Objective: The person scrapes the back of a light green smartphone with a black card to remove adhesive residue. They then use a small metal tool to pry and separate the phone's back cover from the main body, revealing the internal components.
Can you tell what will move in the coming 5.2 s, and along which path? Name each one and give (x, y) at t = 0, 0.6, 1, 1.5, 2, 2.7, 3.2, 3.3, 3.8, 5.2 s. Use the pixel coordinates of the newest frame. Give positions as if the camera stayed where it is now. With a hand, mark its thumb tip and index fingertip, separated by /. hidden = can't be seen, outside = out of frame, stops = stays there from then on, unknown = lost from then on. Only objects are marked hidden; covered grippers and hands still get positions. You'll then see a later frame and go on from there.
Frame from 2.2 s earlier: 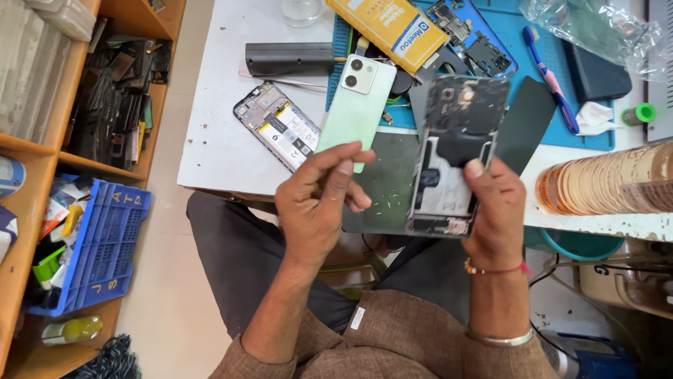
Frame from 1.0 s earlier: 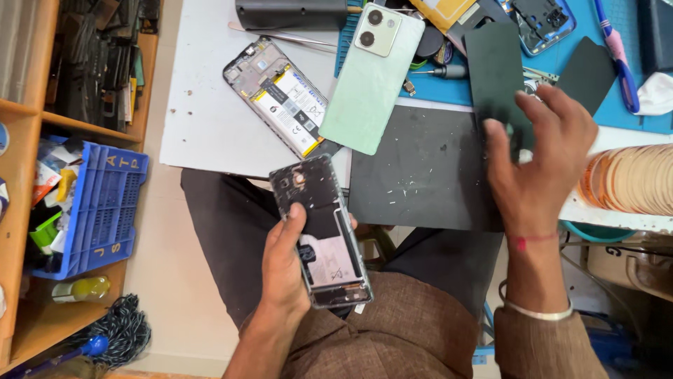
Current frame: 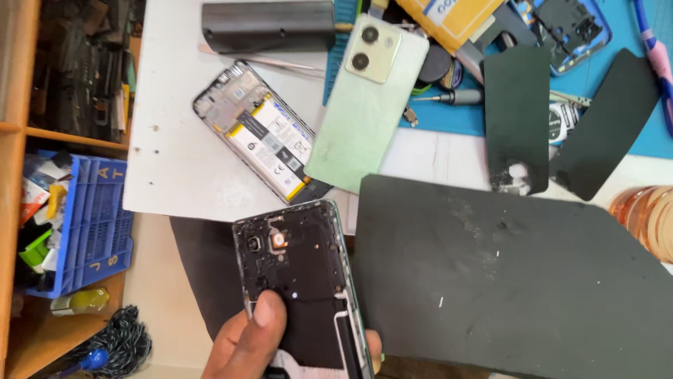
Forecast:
opened phone with black interior and grey battery: (305, 314) (327, 259) (327, 261) (326, 260) (326, 260) (335, 269) (362, 261) (386, 233) (388, 221) (437, 209)
large black work mat: (505, 279) (446, 183) (447, 187) (443, 196) (442, 198) (449, 202) (458, 200) (459, 205) (474, 210) (474, 210)
left hand: (263, 297)/(325, 283) (309, 246)/(339, 242) (307, 247)/(337, 244) (305, 246)/(336, 240) (308, 247)/(337, 240) (322, 249)/(347, 251) (344, 238)/(371, 232) (370, 209)/(394, 208) (375, 188)/(396, 187) (452, 208)/(440, 164)
right hand: (615, 300)/(630, 274) (519, 259)/(549, 238) (429, 258)/(466, 205) (407, 260)/(426, 219) (402, 301)/(403, 244) (401, 235)/(437, 172) (417, 220)/(488, 165) (437, 215)/(501, 160) (617, 213)/(596, 151) (538, 212)/(581, 180)

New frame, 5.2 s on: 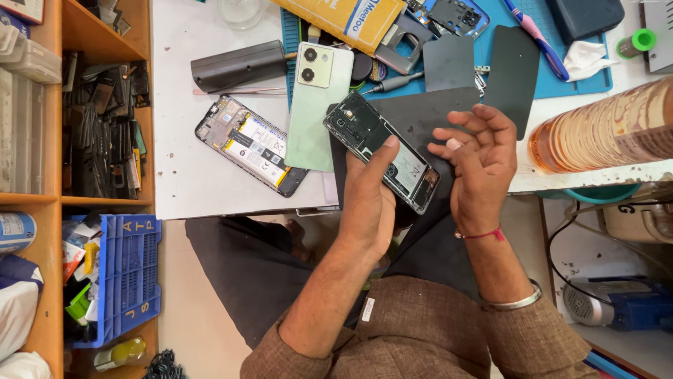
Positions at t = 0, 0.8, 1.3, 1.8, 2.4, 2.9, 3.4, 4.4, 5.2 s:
opened phone with black interior and grey battery: (383, 153) (387, 162) (381, 159) (381, 159) (381, 159) (381, 159) (386, 162) (396, 179) (400, 177)
light green phone back cover: (319, 106) (319, 106) (319, 106) (319, 106) (319, 106) (319, 106) (319, 106) (288, 94) (292, 89)
opened phone with white and yellow battery: (252, 145) (252, 145) (252, 145) (252, 145) (252, 145) (252, 145) (252, 145) (242, 149) (194, 132)
left hand: (386, 142)/(379, 122) (401, 189)/(383, 160) (375, 213)/(376, 193) (343, 212)/(377, 233) (369, 286)/(354, 227) (384, 259)/(359, 221) (363, 215)/(319, 164) (298, 191)/(258, 152) (281, 151)/(245, 108)
right hand: (455, 141)/(477, 112) (477, 140)/(484, 109) (472, 144)/(486, 111) (492, 233)/(479, 187) (417, 324)/(393, 250) (370, 298)/(370, 235) (405, 193)/(405, 130) (416, 206)/(420, 142) (420, 204)/(424, 139)

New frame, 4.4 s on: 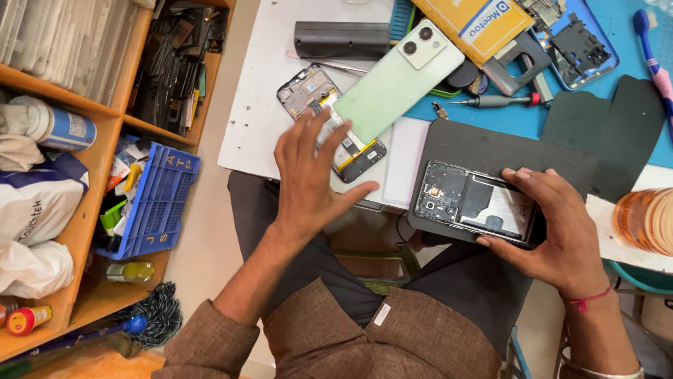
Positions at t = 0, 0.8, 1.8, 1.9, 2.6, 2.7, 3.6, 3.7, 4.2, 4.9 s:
opened phone with black interior and grey battery: (475, 203) (480, 202) (471, 200) (471, 200) (468, 200) (465, 199) (453, 186) (457, 184) (450, 194) (445, 208)
large black work mat: (500, 189) (500, 189) (500, 189) (500, 189) (492, 188) (489, 186) (473, 180) (474, 179) (468, 187) (469, 194)
light green phone back cover: (397, 82) (404, 78) (342, 148) (341, 143) (355, 125) stops
opened phone with white and yellow battery: (331, 122) (287, 91) stops
dark phone-shaped sheet with tape patch: (575, 124) (575, 124) (575, 124) (575, 124) (575, 124) (575, 124) (575, 124) (575, 124) (575, 124) (548, 134)
left hand: (370, 182)/(348, 130) (367, 136)/(349, 83) (342, 195)/(358, 215) (340, 189)/(357, 211) (414, 221)/(413, 229) (411, 218)/(413, 232) (388, 203)/(397, 223) (390, 201)/(396, 224) (385, 208)/(375, 233) (532, 135)/(573, 95)
right hand: (485, 237)/(519, 175) (489, 236)/(524, 172) (480, 234)/(516, 170) (480, 234)/(516, 171) (475, 237)/(505, 171) (475, 240)/(504, 173) (464, 226)/(492, 157) (466, 220)/(493, 152) (459, 230)/(486, 164) (452, 243)/(480, 180)

